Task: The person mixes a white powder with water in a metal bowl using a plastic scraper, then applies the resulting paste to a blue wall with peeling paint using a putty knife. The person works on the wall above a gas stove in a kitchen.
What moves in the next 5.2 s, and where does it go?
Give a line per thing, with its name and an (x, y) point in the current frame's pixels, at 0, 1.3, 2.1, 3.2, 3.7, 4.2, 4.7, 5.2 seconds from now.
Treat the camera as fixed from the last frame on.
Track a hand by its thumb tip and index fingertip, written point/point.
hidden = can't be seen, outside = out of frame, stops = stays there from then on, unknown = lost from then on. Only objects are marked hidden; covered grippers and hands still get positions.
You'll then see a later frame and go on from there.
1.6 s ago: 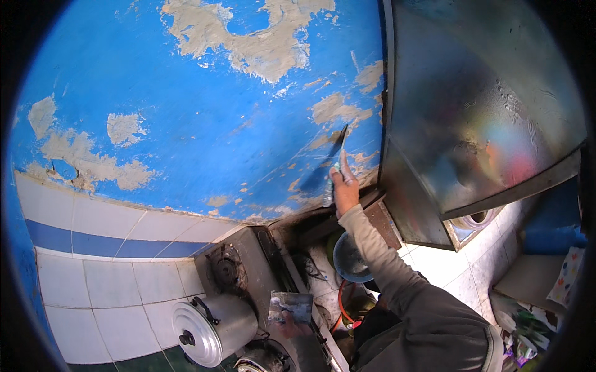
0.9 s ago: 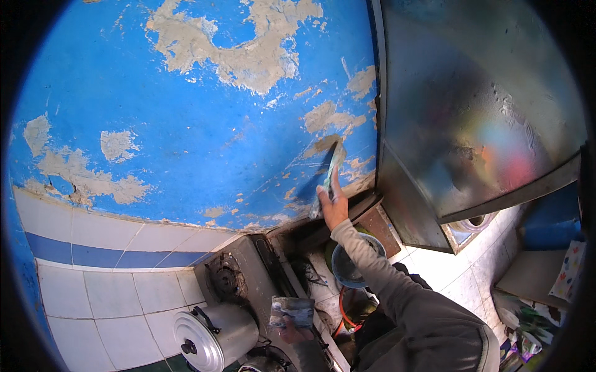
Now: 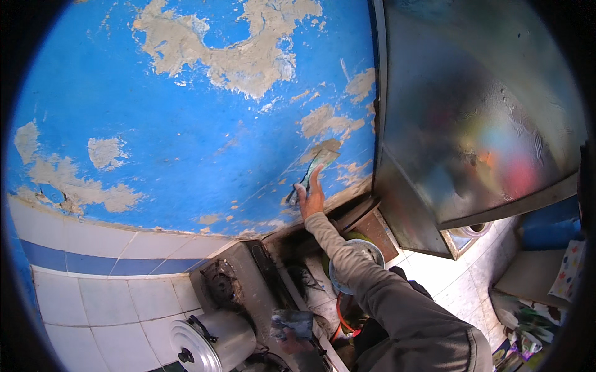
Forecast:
green putty knife: (315, 168) (362, 142) (361, 166) (328, 186) (317, 162) (328, 165) (316, 234) (304, 274)
flat rectangular scraper: (292, 325) (301, 321) (304, 322) (295, 327) (298, 327) (299, 328) (294, 299) (285, 294)
left hand: (287, 330)/(278, 323) (298, 328)/(290, 321) (300, 326)/(292, 322) (288, 332)/(287, 326) (291, 334)/(293, 327) (293, 334)/(287, 328) (289, 309)/(283, 304) (285, 300)/(285, 300)
right hand: (298, 186)/(321, 166) (375, 133)/(362, 142) (365, 182)/(366, 161) (321, 193)/(332, 177) (293, 187)/(313, 166) (313, 187)/(328, 169) (334, 249)/(318, 226) (346, 284)/(311, 279)

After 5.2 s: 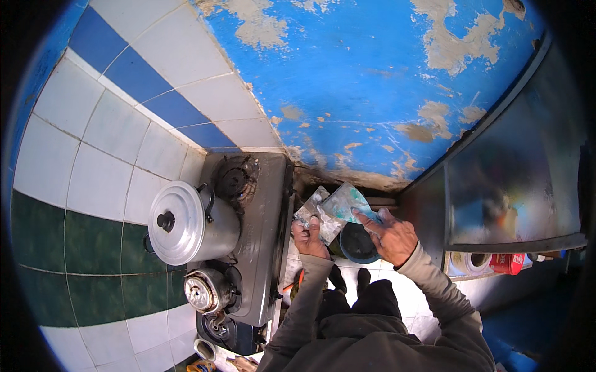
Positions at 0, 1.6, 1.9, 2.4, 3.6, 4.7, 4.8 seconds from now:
green putty knife: (352, 206) outside outside outside outside outside outside
flat rectangular scraper: (317, 215) (298, 257) (293, 255) (296, 251) (287, 255) (291, 249) (287, 250)
left hand: (314, 219)/(312, 221) (291, 263)/(291, 257) (285, 262)/(286, 255) (286, 258)/(288, 253) (281, 260)/(282, 256) (282, 256)/(285, 253) (278, 255)/(282, 252)
right hand: (375, 236)/(358, 212) outside outside outside outside outside outside

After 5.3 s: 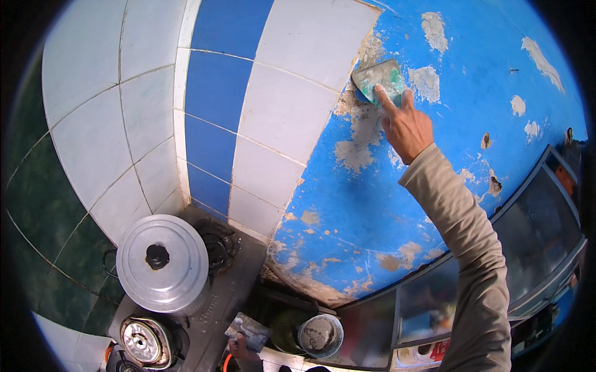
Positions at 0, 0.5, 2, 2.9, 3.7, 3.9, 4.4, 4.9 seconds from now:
green putty knife: (381, 85) (391, 74) (353, 265) (362, 308) (402, 231) (430, 163) (365, 114) (386, 124)
flat rectangular scraper: (248, 332) (247, 334) (284, 301) (300, 291) (273, 310) (270, 322) (255, 329) (266, 322)
left hand: (240, 336)/(238, 332) (238, 338)/(237, 334) (281, 309)/(265, 294) (290, 298)/(285, 289) (267, 321)/(263, 314) (267, 332)/(264, 330) (253, 336)/(252, 337) (263, 330)/(261, 332)
right hand: (391, 115)/(382, 87) (400, 101)/(392, 75) (376, 272)/(355, 277) (387, 309)/(368, 314) (422, 243)/(397, 247) (438, 185)/(412, 171) (389, 139)/(368, 114) (408, 151)/(390, 124)

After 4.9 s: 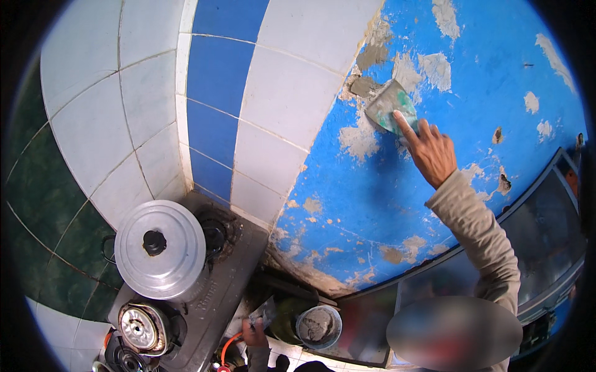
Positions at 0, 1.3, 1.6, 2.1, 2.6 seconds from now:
green putty knife: (394, 111) (382, 113) (369, 106) (355, 136) (359, 114)
flat rectangular scraper: (263, 312) (243, 321) (237, 324) stops
left hand: (260, 320)/(258, 322) (238, 327)/(235, 327) (231, 334)/(225, 331) stops
right hand: (416, 140)/(398, 111) (366, 139)/(382, 111) (347, 128)/(362, 105) (339, 156)/(353, 132) (340, 138)/(352, 115)

